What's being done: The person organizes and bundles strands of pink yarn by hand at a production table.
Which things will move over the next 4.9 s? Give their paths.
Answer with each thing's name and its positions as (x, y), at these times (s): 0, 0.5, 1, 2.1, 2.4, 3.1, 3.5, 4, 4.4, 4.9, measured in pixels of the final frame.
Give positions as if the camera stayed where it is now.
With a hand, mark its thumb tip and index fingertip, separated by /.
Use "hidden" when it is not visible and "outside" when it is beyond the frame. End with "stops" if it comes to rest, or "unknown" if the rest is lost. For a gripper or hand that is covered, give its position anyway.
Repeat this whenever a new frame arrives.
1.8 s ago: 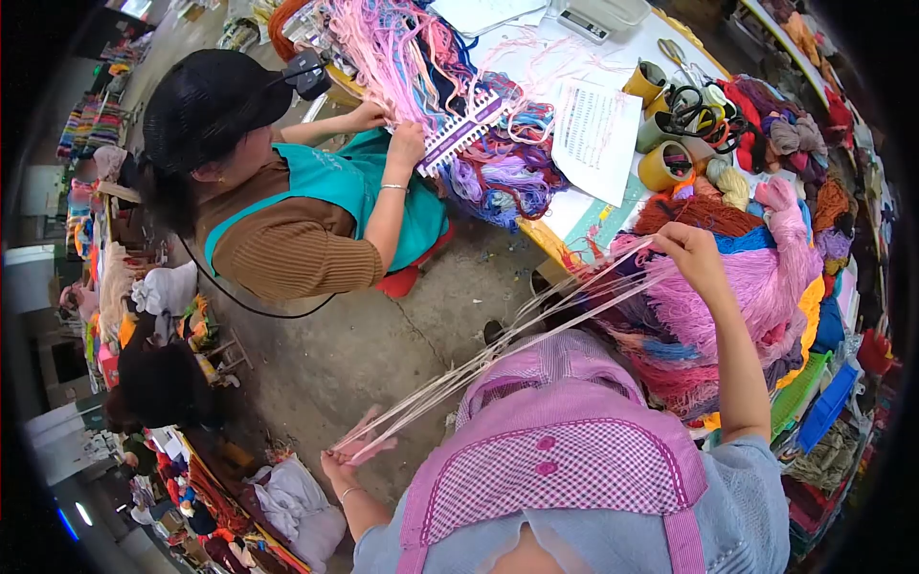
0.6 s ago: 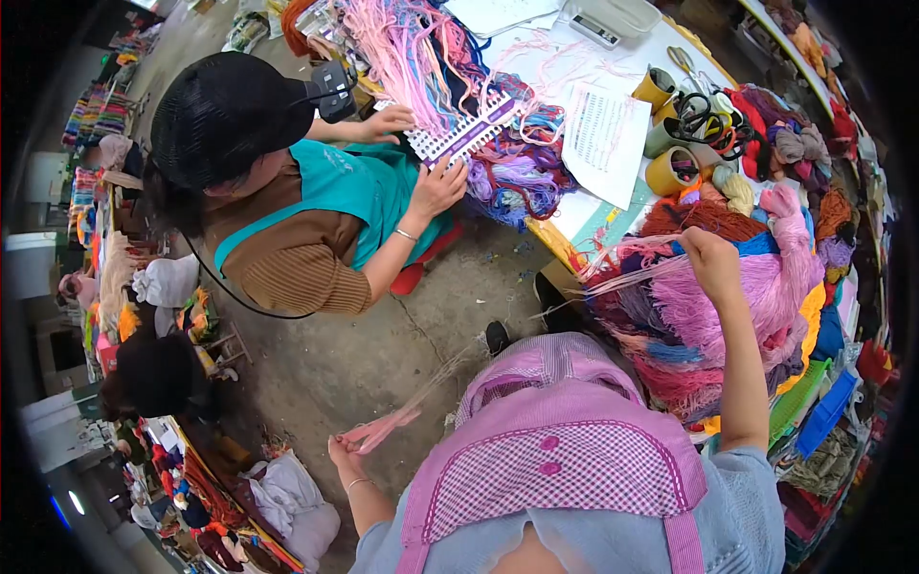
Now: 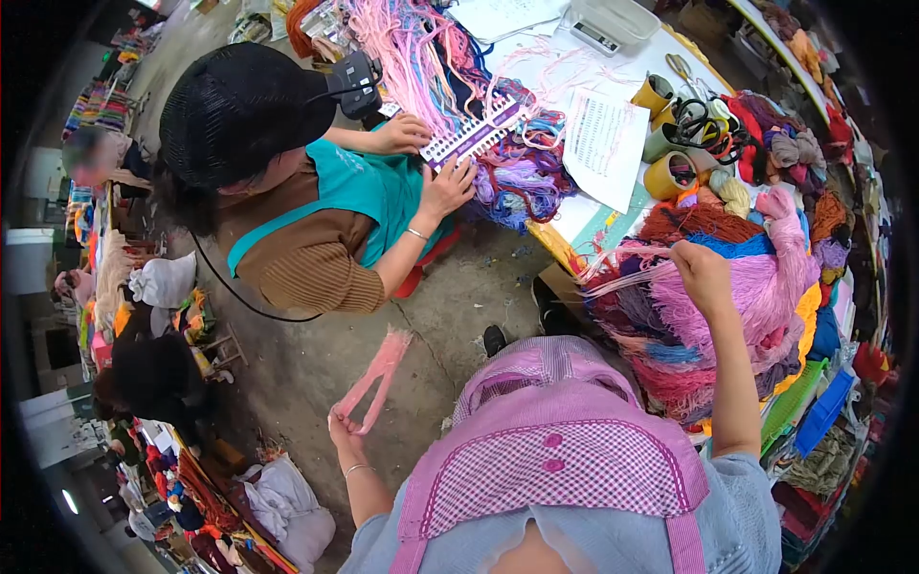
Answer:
light pink yarn skein: (370, 387) (384, 401) (436, 380) (470, 332) (491, 341) (551, 307) (598, 269) (571, 308) (606, 299) (650, 275)
light pink yarn strands: (632, 267) (650, 202) (561, 79) (570, 100) (580, 95) stops
left hand: (332, 409)/(337, 416) (354, 398)/(358, 407) (404, 396)/(409, 411) (471, 347)/(477, 364) (484, 296)/(526, 350) (619, 319)/(632, 275) (606, 293)/(607, 279) (579, 254)/(596, 256) (651, 262)/(662, 273) (638, 237)/(640, 233)
right hand: (674, 255)/(683, 260) (679, 117)/(685, 122) outside (504, 147)/(506, 143) (532, 307)/(518, 314) (645, 274)/(597, 253) (627, 298)/(614, 283) (648, 324)/(651, 312) (637, 309)/(634, 284) (707, 295)/(708, 255)

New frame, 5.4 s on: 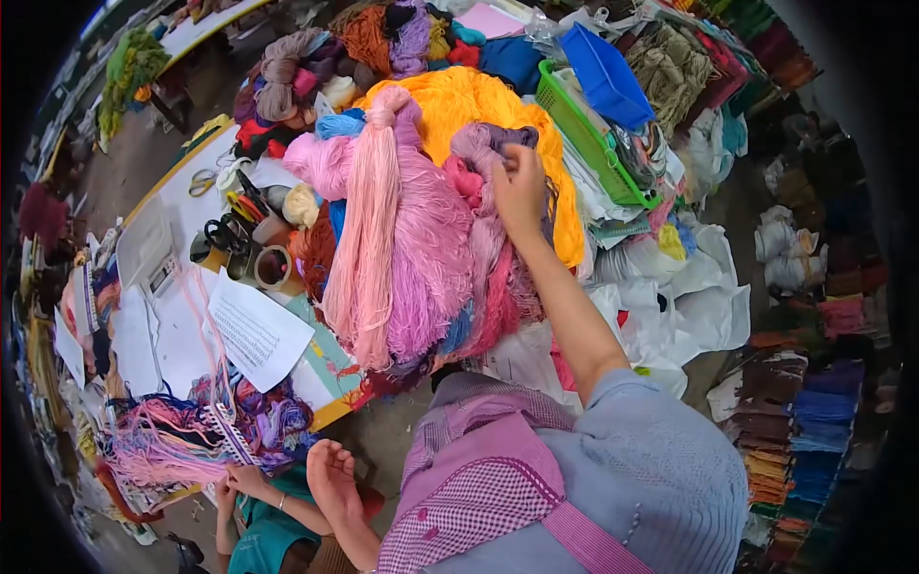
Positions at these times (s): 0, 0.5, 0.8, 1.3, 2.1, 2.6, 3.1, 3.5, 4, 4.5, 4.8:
mauve pink yarn skein: (485, 201) (530, 223) (393, 387) (348, 498) (375, 535) (376, 520) (381, 556) (352, 570) (354, 563) (369, 558) outside
left hand: (321, 450)/(326, 443) (343, 461)/(344, 444) (420, 427)/(360, 368) (329, 507)/(317, 509) (353, 526)/(352, 505) (394, 547)/(387, 551) outside/(344, 530) outside/(350, 551) (359, 568)/(357, 547) outside/(341, 540) outside/(352, 572)
right hand: (484, 163)/(498, 151) (533, 209)/(506, 214) (397, 355)/(372, 371) (395, 516)/(389, 493) (346, 550)/(333, 543) (357, 506)/(378, 520) (390, 548)/(387, 542) (382, 555)/(374, 553) (383, 554)/(376, 552) (379, 558)/(372, 552) (388, 568)/(376, 562)

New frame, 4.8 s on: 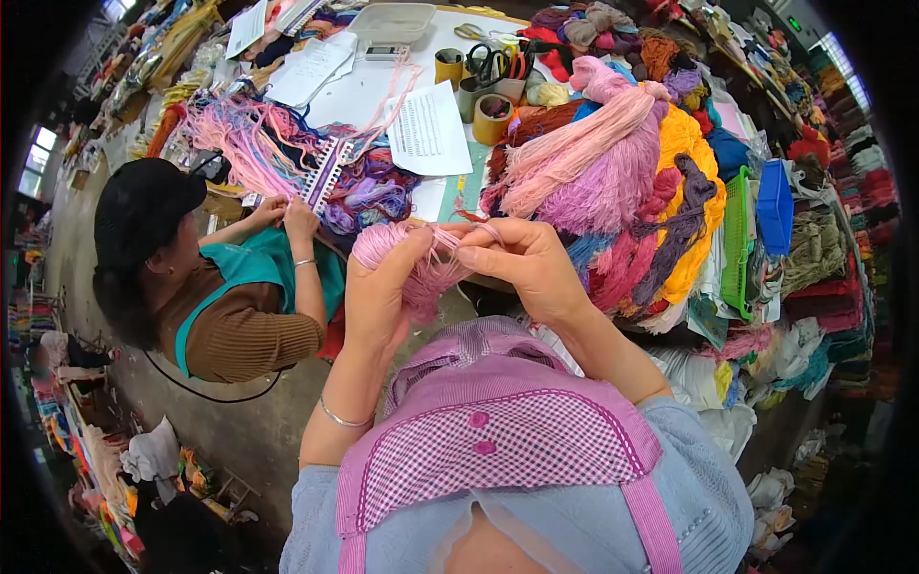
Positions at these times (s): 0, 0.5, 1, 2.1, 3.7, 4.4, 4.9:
mauve pink yarn skein: (406, 258) (398, 267) (397, 262) (370, 264) hidden (388, 392) (410, 389)
mauve pink yarn strands: hidden hidden hidden (448, 218) hidden (406, 29) (415, 60)
left hand: (425, 234)/(443, 220) (411, 236)/(439, 218) (415, 236)/(441, 222) (377, 236)/(404, 235) unknown
right hand: (468, 255)/(456, 248) (474, 232)/(453, 230) (451, 257)/(442, 250) (447, 226)/(431, 229) unknown

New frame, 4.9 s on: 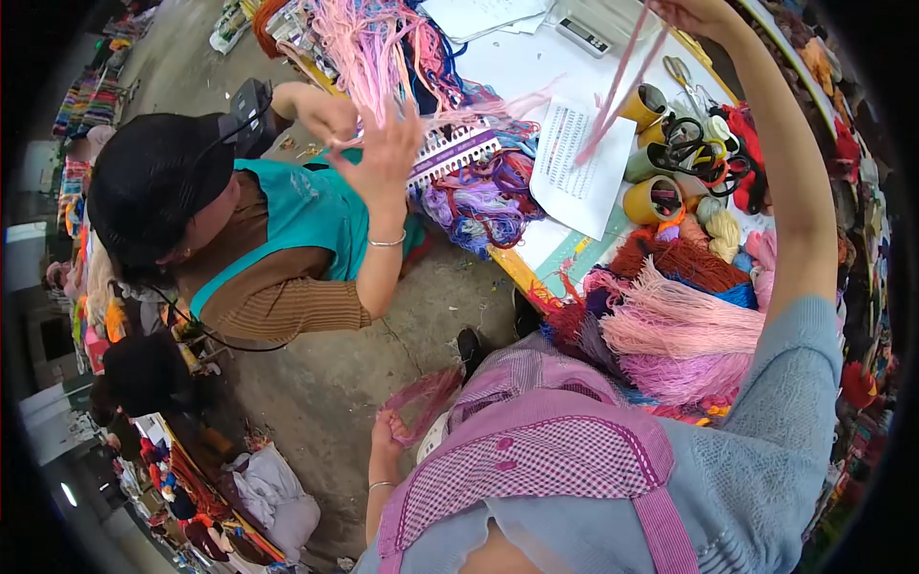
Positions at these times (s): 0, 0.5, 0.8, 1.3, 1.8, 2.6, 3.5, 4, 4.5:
mauve pink yarn skein: (416, 402) (412, 381) (417, 391) (441, 365) (411, 413) (496, 400) (478, 378) (448, 414) (421, 427)
mauve pink yarn strands: (620, 83) (580, 68) (558, 62) (552, 90) (570, 155) stops
left hand: (392, 411)/(391, 418) (396, 409)/(395, 419) (406, 408)/(404, 419) (415, 383)/(413, 399) (470, 461)/(457, 396) (473, 369)/(549, 339) (506, 362)/(536, 354) (478, 410)/(512, 387) (472, 443)/(490, 409)
right hand: outside/(654, 5) outside (517, 114)/(523, 117) (502, 163)/(502, 154) (460, 409)/(432, 395) (526, 403)/(516, 392) (548, 391)/(531, 387) (503, 428)/(496, 411) (494, 444)/(487, 429)

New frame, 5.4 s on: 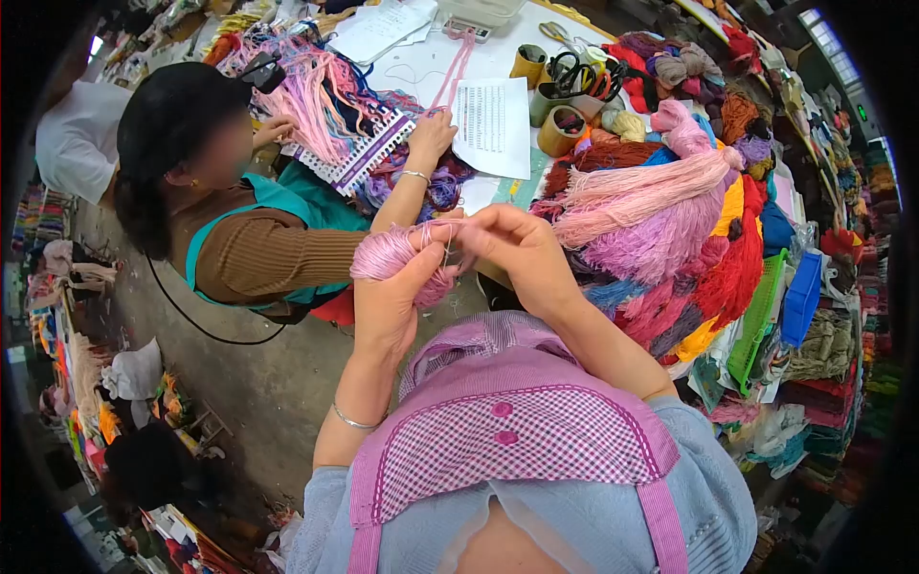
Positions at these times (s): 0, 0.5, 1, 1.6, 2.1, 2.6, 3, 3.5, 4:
mauve pink yarn skein: (399, 260) (412, 264) (392, 256) (383, 246) (379, 354) (384, 321) (389, 285) (359, 218) (376, 254)
mauve pink yarn strands: hidden (460, 212) (456, 212) (439, 206) (436, 90) (415, 73) (397, 59) stops
left hand: (433, 239)/(448, 224) (396, 225)/(439, 213) (402, 229)/(429, 218) (395, 229)/(419, 214) (340, 404)/(343, 412) unknown
right hand: (470, 231)/(457, 238) (459, 231)/(445, 241) (449, 249)/(439, 245) (436, 222)/(429, 230) outside unknown

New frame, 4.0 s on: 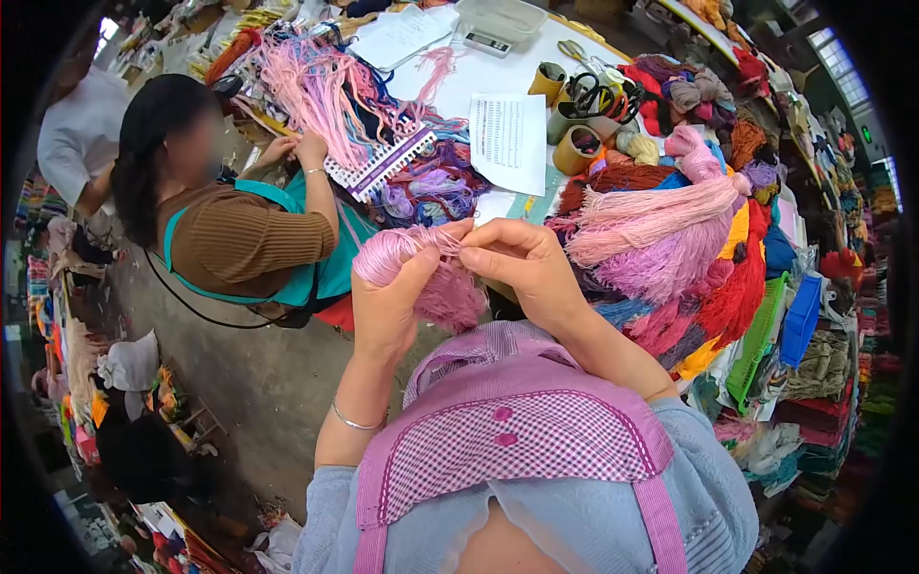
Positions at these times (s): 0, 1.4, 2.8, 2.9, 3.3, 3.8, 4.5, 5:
mauve pink yarn skein: (414, 267) (391, 276) (395, 273) (392, 270) (382, 263) (389, 262) (361, 312) (362, 420)
mauve pink yarn strands: hidden (450, 241) (438, 231) (442, 229) (440, 224) (438, 217) (476, 117) outside
left hand: (433, 249)/(445, 229) (395, 246)/(420, 229) (385, 237)/(417, 222) (393, 241)/(417, 222) (394, 239)/(418, 223) (397, 235)/(416, 214) (299, 372)/(301, 384) (338, 403)/(346, 412)
right hand: (472, 259)/(459, 252) (431, 268)/(424, 265) (428, 248)/(416, 252) (427, 250)/(416, 249) (429, 247)/(420, 241) (425, 245)/(416, 243) (494, 32)/(505, 39) outside

